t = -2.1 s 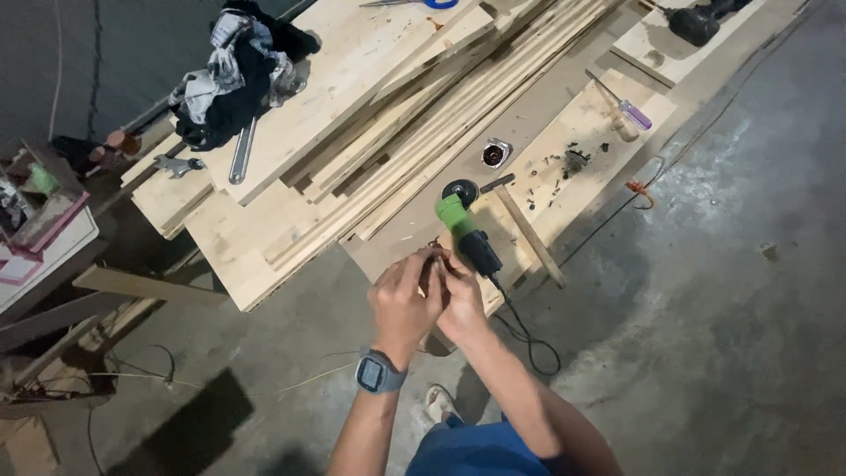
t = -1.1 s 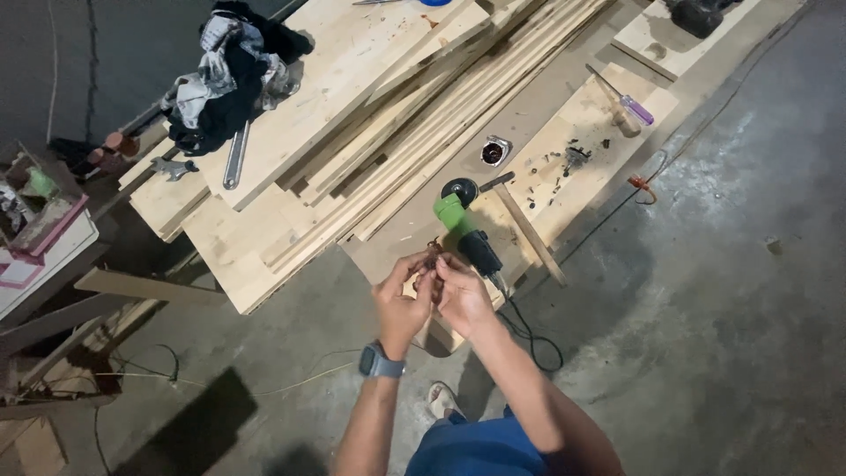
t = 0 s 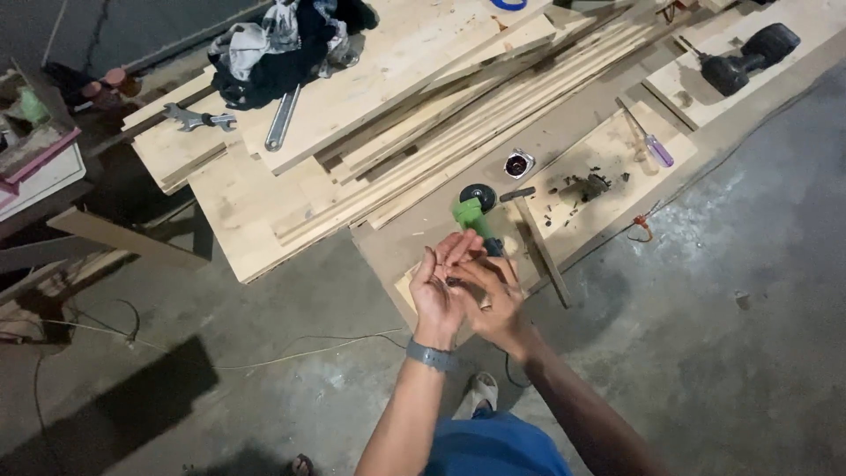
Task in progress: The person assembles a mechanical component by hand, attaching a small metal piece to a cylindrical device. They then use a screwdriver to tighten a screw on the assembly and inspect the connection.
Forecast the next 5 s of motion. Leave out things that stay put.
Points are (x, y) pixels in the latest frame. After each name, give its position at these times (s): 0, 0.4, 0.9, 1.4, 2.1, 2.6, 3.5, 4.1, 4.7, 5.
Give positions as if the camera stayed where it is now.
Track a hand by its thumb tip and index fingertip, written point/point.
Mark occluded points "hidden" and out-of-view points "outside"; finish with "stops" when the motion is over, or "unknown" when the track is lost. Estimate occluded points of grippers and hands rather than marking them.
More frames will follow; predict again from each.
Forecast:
purple-handled screwdriver: (648, 136) (648, 136) (648, 136) (633, 161) (534, 295) (478, 336) (488, 331) (529, 326) (499, 236) (502, 236)
small dark metal pinion gear: (453, 280) (458, 265) (461, 232) (458, 223) (434, 239) (413, 263) (425, 266) (423, 280) (433, 288) (437, 280)
left hand: (425, 249)/(454, 235) (446, 268)/(448, 265) (442, 249)/(443, 244) (440, 250)/(441, 243) (424, 251)/(426, 248) (410, 268)/(416, 256) (421, 269)/(425, 257) (417, 284)/(419, 281) (427, 289)/(425, 292) (433, 286)/(431, 293)
right hand: (450, 282)/(459, 259) (456, 271)/(468, 241) (607, 229)/(628, 207) (640, 182)/(649, 175) (574, 341)/(563, 315) (519, 387)/(509, 356) (532, 367)/(518, 351) (556, 357)/(545, 340) (509, 265)/(516, 257) (512, 269)/(516, 248)

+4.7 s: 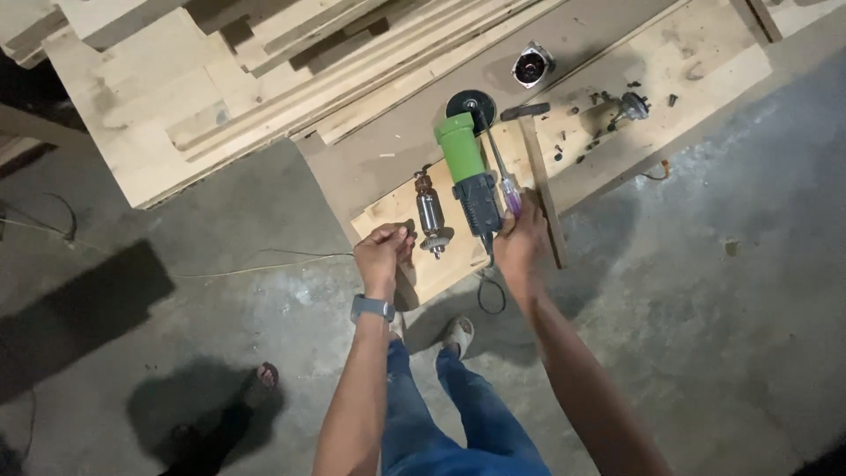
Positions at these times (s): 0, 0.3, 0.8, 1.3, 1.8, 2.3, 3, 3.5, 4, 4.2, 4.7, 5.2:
purple-handled screwdriver: (502, 172) (505, 172) (513, 174) (549, 225) (498, 365) (509, 306) (474, 280) (466, 278) (461, 251) (462, 252) (511, 238) (569, 143)
left hand: (404, 230)/(401, 233) (411, 227)/(408, 236) (404, 245)/(409, 236) (403, 244)/(398, 245) (388, 228)/(389, 214) (420, 272)/(426, 262) (427, 270)/(431, 252) (428, 269)/(432, 250) (426, 268)/(434, 252) (425, 268)/(434, 255) (422, 269)/(425, 255) (415, 268)/(408, 257)
right hand: (510, 211)/(521, 201) (513, 215)/(522, 189) (525, 209)/(539, 180) (547, 276)/(550, 251) (491, 391)/(491, 356) (521, 368)/(514, 333) (473, 273)/(492, 264) (464, 269)/(476, 263) (457, 245)/(468, 259) (455, 244)/(471, 267) (498, 219)/(512, 242) (549, 172)/(563, 143)

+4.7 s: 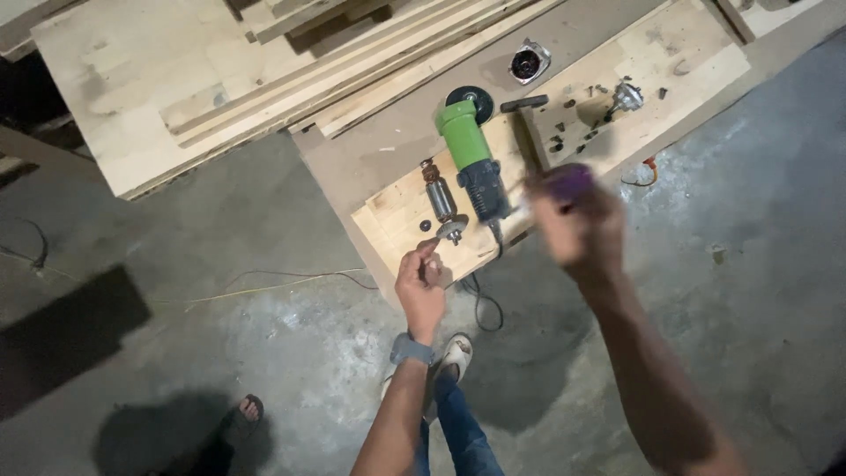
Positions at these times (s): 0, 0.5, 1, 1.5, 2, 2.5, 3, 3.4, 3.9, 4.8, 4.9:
purple-handled screwdriver: (539, 198) (575, 125) (563, 126) (566, 115) stops
left hand: (431, 261)/(434, 246) (424, 262)/(416, 250) (434, 258)/(425, 244) (442, 272)/(427, 256) (433, 262)/(427, 239) (449, 237)/(460, 208) (455, 231)/(458, 209) (454, 230)/(458, 210) (452, 231)/(453, 208) (426, 235)/(432, 212) (427, 234)/(431, 219)
right hand: (521, 184)/(537, 209) (555, 158)/(568, 127) (533, 178)/(556, 137) (463, 278)/(461, 275) (469, 260)/(468, 262) (464, 237)/(469, 240) (460, 235)/(463, 235) (457, 228)/(461, 232) (455, 231)/(457, 234) (468, 239)/(465, 241) (469, 245)/(467, 242)

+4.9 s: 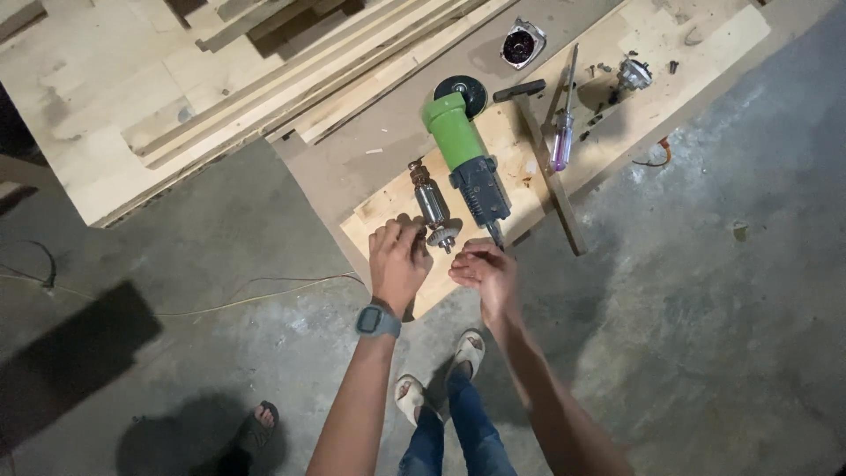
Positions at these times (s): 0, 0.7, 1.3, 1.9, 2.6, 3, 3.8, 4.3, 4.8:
small dark metal pinion gear: hidden (447, 283) (448, 290) (451, 293) (460, 284) (460, 255) (463, 247) (472, 245) (475, 240)
left hand: (423, 245)/(426, 230) (451, 291)/(449, 276) (449, 297)/(450, 283) (448, 291)/(450, 303) (437, 275)/(438, 272) (439, 254)/(448, 217) (446, 242)/(470, 214) (454, 255)/(468, 216) (462, 251)/(472, 234)
right hand: (468, 255)/(466, 252) (459, 285)/(452, 278) (455, 284)/(450, 281) (454, 301)/(454, 284) (463, 285)/(464, 273) (460, 262)/(465, 251) (459, 253)/(469, 244) (472, 249)/(476, 240) (475, 246)/(477, 239)

